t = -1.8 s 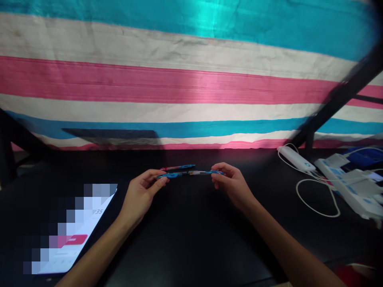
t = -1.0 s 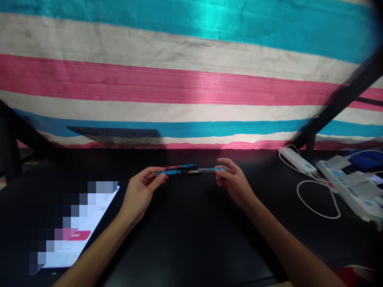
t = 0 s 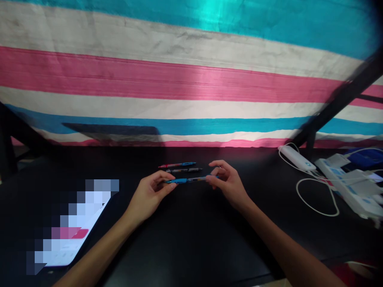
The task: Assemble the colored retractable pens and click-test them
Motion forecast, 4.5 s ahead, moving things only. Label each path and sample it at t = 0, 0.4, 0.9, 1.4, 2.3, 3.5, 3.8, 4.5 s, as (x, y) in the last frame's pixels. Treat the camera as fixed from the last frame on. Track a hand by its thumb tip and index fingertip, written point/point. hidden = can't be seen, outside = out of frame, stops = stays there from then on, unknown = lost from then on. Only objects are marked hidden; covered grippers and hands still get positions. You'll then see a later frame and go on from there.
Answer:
left hand: (178, 185)/(175, 181) (175, 182)/(173, 177) (176, 183)/(174, 178) (176, 183)/(174, 179) (174, 182)/(170, 180) (170, 180)/(163, 193) (171, 180)/(166, 193) (185, 194)/(184, 198)
right hand: (208, 178)/(210, 168) (206, 178)/(205, 180) (204, 178)/(204, 191) (204, 180)/(202, 181) (203, 184)/(202, 185) (203, 187)/(204, 193) (204, 182)/(205, 190) (209, 175)/(203, 177)

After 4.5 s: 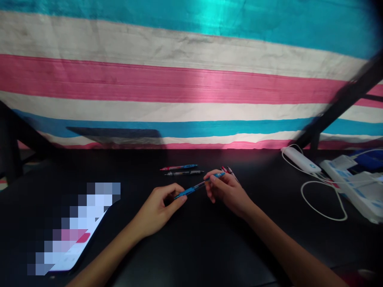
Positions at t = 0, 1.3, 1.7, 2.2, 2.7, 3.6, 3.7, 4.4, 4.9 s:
blue retractable pen: (199, 186) (209, 172) (209, 169) (213, 168) (215, 165) (241, 165) (242, 177) (239, 182) (236, 182)
bunch of red and grey pens: (228, 171) (228, 171) (228, 171) (228, 171) (228, 171) (228, 171) (228, 171) (236, 184) (232, 184)
left hand: (187, 197)/(186, 201) (185, 200)/(188, 204) (184, 199)/(187, 203) (183, 197)/(186, 201) (182, 197)/(185, 201) (177, 191)/(180, 178) (176, 189)/(179, 182) (175, 189)/(177, 188) (174, 190)/(177, 189)
right hand: (211, 178)/(205, 180) (214, 143)/(213, 150) (213, 140)/(213, 145) (218, 137)/(219, 145) (220, 138)/(222, 142) (235, 161)/(233, 157) (235, 165)/(233, 162) (229, 172)/(230, 170) (227, 171)/(227, 168)

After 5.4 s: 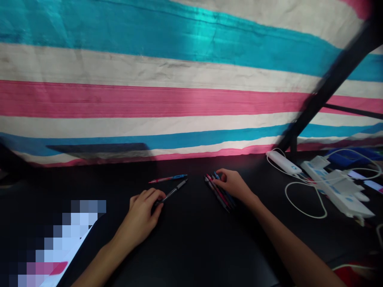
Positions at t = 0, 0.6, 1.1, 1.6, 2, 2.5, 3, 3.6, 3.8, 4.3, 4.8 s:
grey retractable pen: (172, 192) (172, 192) (172, 192) (172, 193) (178, 186) (166, 206) (184, 191) (181, 190) (181, 190) (186, 207) (181, 234)
bunch of red and grey pens: (219, 192) (217, 192) (217, 192) (215, 188) (212, 183) (217, 192) stops
left hand: (162, 203)/(166, 201) (162, 203)/(165, 198) (161, 202)/(164, 200) (165, 202)/(167, 200) (166, 199)/(170, 195) (184, 216)/(178, 214) (164, 196)/(165, 191) (164, 197)/(162, 191) (163, 196)/(162, 191) (170, 209)/(174, 203) (178, 217)/(174, 226)
right hand: (215, 180)/(216, 175) (218, 179)/(217, 175) (210, 182)/(210, 170) (210, 181)/(211, 176) (203, 182)/(202, 176) (180, 216)/(176, 211) (197, 194)/(196, 184) (202, 190)/(197, 179) (201, 192)/(199, 176) (191, 210)/(185, 205) (179, 254)/(194, 246)

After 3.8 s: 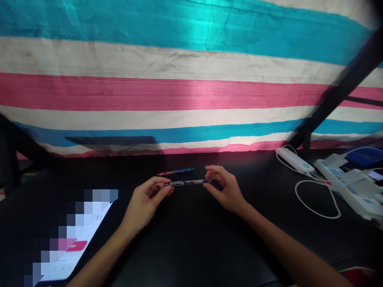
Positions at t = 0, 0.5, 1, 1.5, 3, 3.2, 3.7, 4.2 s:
grey retractable pen: (188, 183) (193, 199) (188, 224) (188, 221) (194, 194) (191, 185) (188, 184) (190, 180)
left hand: (171, 187)/(170, 183) (178, 200)/(182, 195) (185, 207)/(182, 216) (178, 205)/(178, 217) (178, 195)/(177, 206) (172, 186)/(173, 192) (168, 184)/(168, 179) (169, 185)/(167, 182)
right hand: (208, 185)/(206, 169) (198, 201)/(192, 197) (187, 241)/(201, 235) (189, 225)/(196, 236) (198, 199)/(194, 195) (202, 186)/(201, 190) (206, 179)/(204, 184) (207, 180)/(205, 177)

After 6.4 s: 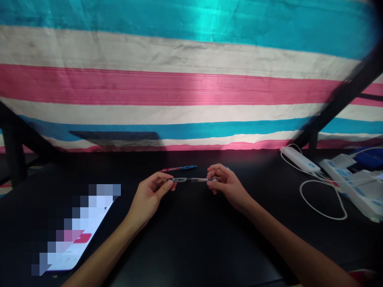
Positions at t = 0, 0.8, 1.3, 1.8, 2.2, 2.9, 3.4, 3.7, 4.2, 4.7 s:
grey retractable pen: (193, 180) (192, 171) (192, 172) (192, 175) (192, 175) (194, 179) (194, 180) (194, 180) (194, 183) (193, 184)
left hand: (173, 182)/(173, 179) (166, 177)/(165, 173) (167, 178)/(166, 173) (169, 179)/(167, 175) (169, 179)/(168, 175) (176, 185)/(174, 182) (175, 182)/(174, 185) (176, 180)/(174, 194) (179, 188)/(176, 189) (179, 188)/(174, 186)
right hand: (208, 183)/(210, 173) (221, 172)/(222, 161) (220, 172)/(222, 161) (218, 174)/(220, 163) (219, 174)/(220, 163) (210, 180)/(213, 171) (209, 182)/(212, 173) (210, 181)/(213, 172) (207, 183)/(210, 176) (204, 184)/(204, 185)

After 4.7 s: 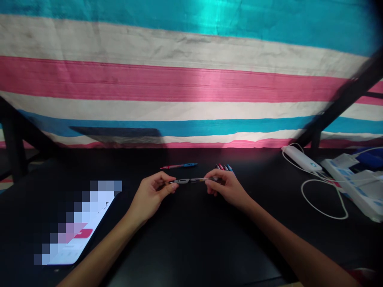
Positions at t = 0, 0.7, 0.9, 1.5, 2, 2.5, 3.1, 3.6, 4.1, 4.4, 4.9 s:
grey retractable pen: (194, 181) (194, 182) (195, 181) (195, 185) (195, 185) (196, 188) (195, 190) (196, 191) (199, 188) (224, 179) (234, 184)
left hand: (180, 185)/(175, 183) (180, 185)/(175, 183) (180, 186)/(175, 184) (180, 187)/(175, 186) (180, 184)/(177, 189) (181, 189)/(179, 197) (180, 191)/(182, 195) (181, 192)/(184, 195) (187, 195)/(188, 198) (192, 203)/(196, 202) (190, 200)/(193, 205)
right hand: (206, 182)/(206, 183) (206, 183)/(206, 187) (205, 186)/(205, 181) (205, 184)/(207, 192) (205, 186)/(203, 189) (203, 193)/(199, 190) (202, 191)/(201, 198) (202, 191)/(203, 200) (204, 188)/(203, 186) (232, 160)/(227, 167) (246, 154)/(247, 174)

